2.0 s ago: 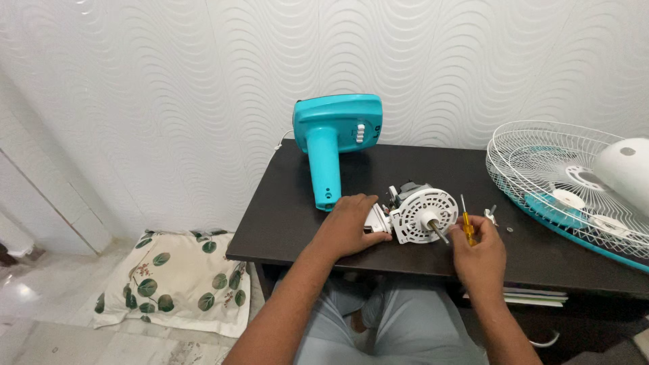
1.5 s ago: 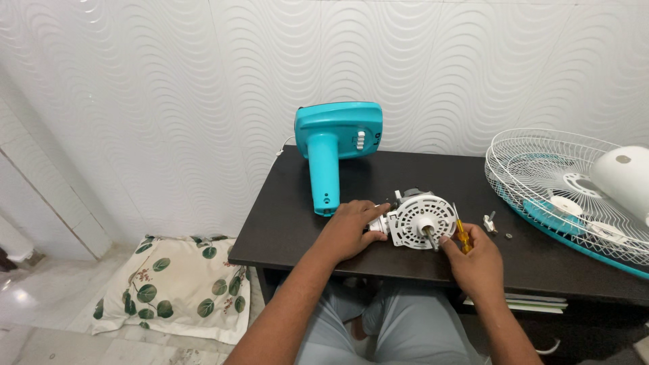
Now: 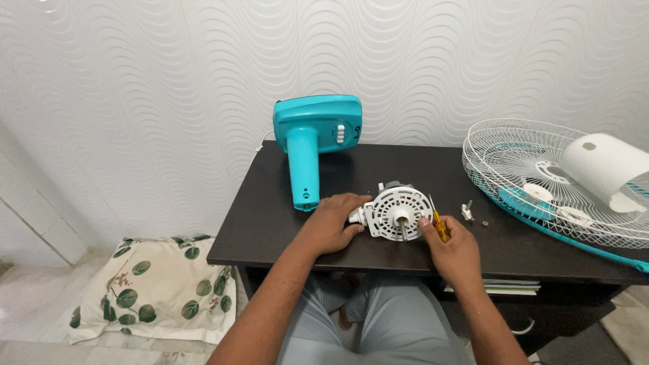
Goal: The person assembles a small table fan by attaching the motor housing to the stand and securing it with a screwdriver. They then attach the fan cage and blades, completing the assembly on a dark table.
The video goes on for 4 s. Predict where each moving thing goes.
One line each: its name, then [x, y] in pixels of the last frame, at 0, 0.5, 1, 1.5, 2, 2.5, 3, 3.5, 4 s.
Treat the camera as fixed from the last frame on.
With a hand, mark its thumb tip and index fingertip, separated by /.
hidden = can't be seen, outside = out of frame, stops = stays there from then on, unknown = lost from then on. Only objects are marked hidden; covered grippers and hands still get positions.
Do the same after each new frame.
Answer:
left hand: [363, 230]/[368, 196] [368, 223]/[368, 196] [362, 217]/[362, 194] [360, 219]/[369, 188] [367, 230]/[368, 190] [368, 231]/[372, 190] [370, 232]/[369, 188] [393, 234]/[390, 173] [391, 231]/[378, 176]
right hand: [421, 221]/[427, 233] [421, 219]/[426, 232] [417, 230]/[423, 241] [419, 237]/[423, 235] [421, 227]/[428, 232] [442, 227]/[439, 219] [448, 223]/[437, 221] [440, 236]/[437, 225] [454, 234]/[437, 226]

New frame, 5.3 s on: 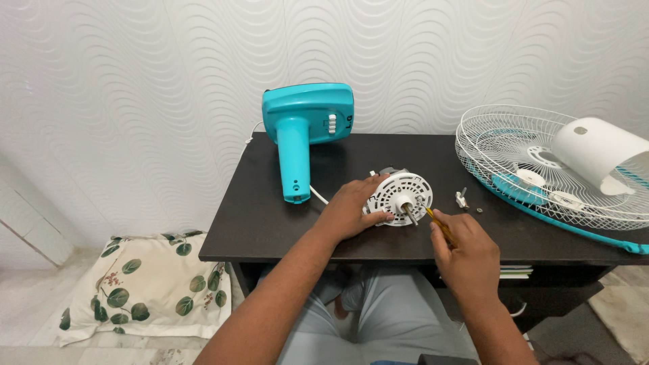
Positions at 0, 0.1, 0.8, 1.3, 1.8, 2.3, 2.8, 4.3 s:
fan motor with white perforated front plate: [402, 198] [403, 196] [401, 195] [394, 196] [394, 198] [392, 199] [390, 198] [387, 194]
yellow-handled screwdriver: [437, 221] [441, 220] [456, 222] [460, 218] [456, 224] stops
white plastic motor cover: [599, 153] [599, 153] [599, 153] [599, 153] [630, 152] [614, 152] [645, 122] [486, 232]
left hand: [392, 220]/[386, 174] [392, 219]/[387, 175] [391, 217]/[382, 171] [381, 210]/[371, 165] [373, 210]/[369, 159] [366, 215]/[367, 165] [364, 213]/[368, 163] [390, 221]/[365, 171]
right hand: [432, 225]/[436, 213] [433, 221]/[437, 210] [464, 231]/[463, 221] [464, 229]/[464, 221] outside outside outside [486, 278]/[531, 205]

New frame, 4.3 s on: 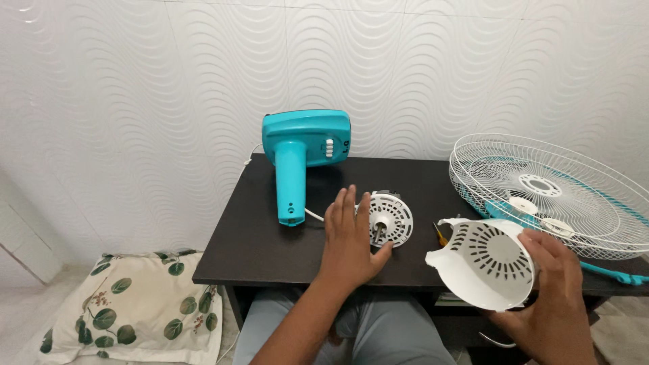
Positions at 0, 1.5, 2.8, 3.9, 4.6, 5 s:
fan motor with white perforated front plate: [386, 218] [361, 211] [327, 226] [320, 228] [321, 224] [318, 222]
white plastic motor cover: [484, 263] [412, 229] [362, 227] [364, 224] [362, 221] [367, 218]
left hand: [389, 245]/[365, 195] [318, 188]/[347, 188] [327, 209]/[344, 204] [324, 203]/[340, 196] [321, 203]/[342, 192] [319, 189]/[346, 187]
right hand: [483, 305]/[526, 234] [411, 269]/[432, 194] [337, 269]/[334, 202] [376, 259]/[388, 186] [372, 253]/[386, 182] [370, 249]/[393, 180]

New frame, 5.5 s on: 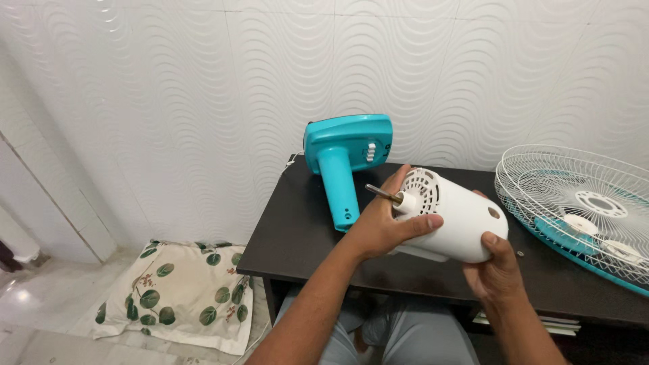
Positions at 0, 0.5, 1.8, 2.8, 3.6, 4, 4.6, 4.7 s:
fan motor with white perforated front plate: [416, 199] [422, 209] [448, 210] [487, 237] [448, 233] stops
white plastic motor cover: [461, 221] [457, 229] [479, 243] [500, 277] [487, 228] stops
left hand: [436, 224]/[405, 169] [450, 241]/[415, 178] [447, 255]/[415, 189] [483, 288]/[449, 193] [442, 278]/[418, 189] [459, 281]/[420, 186] [459, 280]/[430, 191] [460, 278]/[431, 188]
right hand: [487, 235]/[475, 199] [489, 225]/[463, 212] [504, 219]/[467, 204] [510, 223]/[483, 209] [503, 219]/[469, 208] [502, 219]/[464, 209] [498, 216]/[463, 211] [498, 215]/[464, 210]

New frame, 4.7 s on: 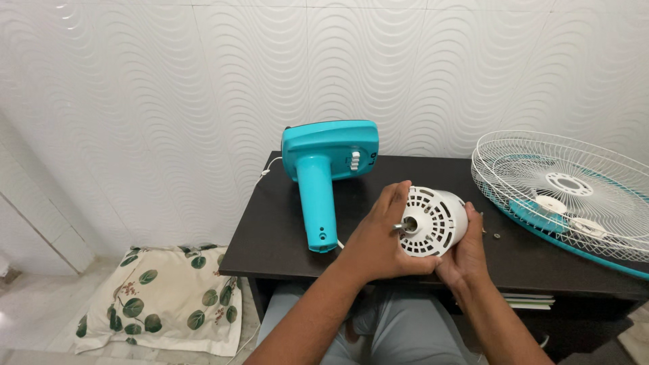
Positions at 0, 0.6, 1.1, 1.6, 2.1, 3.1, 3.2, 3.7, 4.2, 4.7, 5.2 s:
fan motor with white perforated front plate: [424, 222] [402, 201] [400, 233] [400, 243] [398, 241] [401, 239] [402, 238] [396, 243] [393, 252] [408, 246] [454, 227]
white plastic motor cover: [457, 213] [438, 212] [436, 222] [427, 213] [422, 210] [427, 210] [427, 208] [420, 213] [413, 216] [417, 209] [432, 199]
teal fan stand: [322, 169] [322, 169] [322, 169] [322, 169] [322, 169] [316, 159] [308, 158] stops
left hand: [435, 266]/[404, 180] [415, 237]/[384, 164] [405, 276]/[398, 188] [402, 280]/[406, 207] [385, 257]/[390, 197] [321, 208]/[275, 180] [318, 205]/[273, 184] [324, 182]/[315, 183] [314, 179]/[320, 184] [307, 184]/[322, 178] [327, 170]/[307, 149]
right hand: [471, 203]/[439, 200] [459, 212]/[440, 201] [462, 211]/[451, 204] [445, 217]/[455, 199] [442, 220]/[450, 198] [431, 218]/[459, 203] [430, 218]/[459, 203] [411, 232]/[450, 202] [407, 250]/[441, 202] [429, 240]/[445, 203] [485, 215]/[460, 204]

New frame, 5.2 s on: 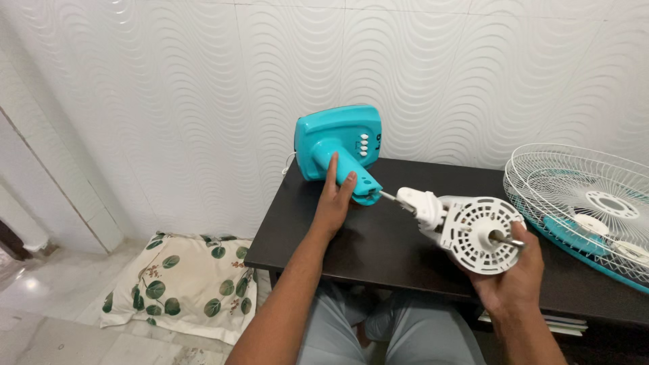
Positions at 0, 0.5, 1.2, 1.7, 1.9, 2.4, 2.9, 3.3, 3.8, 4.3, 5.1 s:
fan motor with white perforated front plate: [483, 235] [546, 227] outside [604, 112] [631, 87] [560, 63] [497, 71] [461, 57] [450, 68] [462, 34] [428, 85]
white plastic motor cover: [461, 205] [488, 228] [631, 72] [570, 64] [611, 18] outside [441, 20] [390, 23] [384, 34] [379, 15] [370, 28]
teal fan stand: [338, 152] [345, 176] [383, 243] [392, 236] [390, 245] [390, 245] [390, 245] [390, 245] [390, 245] [388, 235] [390, 233]
left hand: [356, 169]/[336, 148] [387, 210]/[362, 162] [405, 200]/[396, 157] [434, 146]/[398, 98] [435, 95]/[411, 75] [461, 87]/[468, 66] [427, 97]/[419, 66] [409, 98]/[394, 68] [413, 128]/[370, 75] [403, 143]/[390, 120] [409, 148]/[383, 116]
right hand: [518, 225]/[490, 212] [571, 233]/[524, 209] outside outside outside [632, 9]/outside [533, 15]/outside [467, 7]/outside [415, 103]/outside [424, 89]/outside [407, 89]/outside

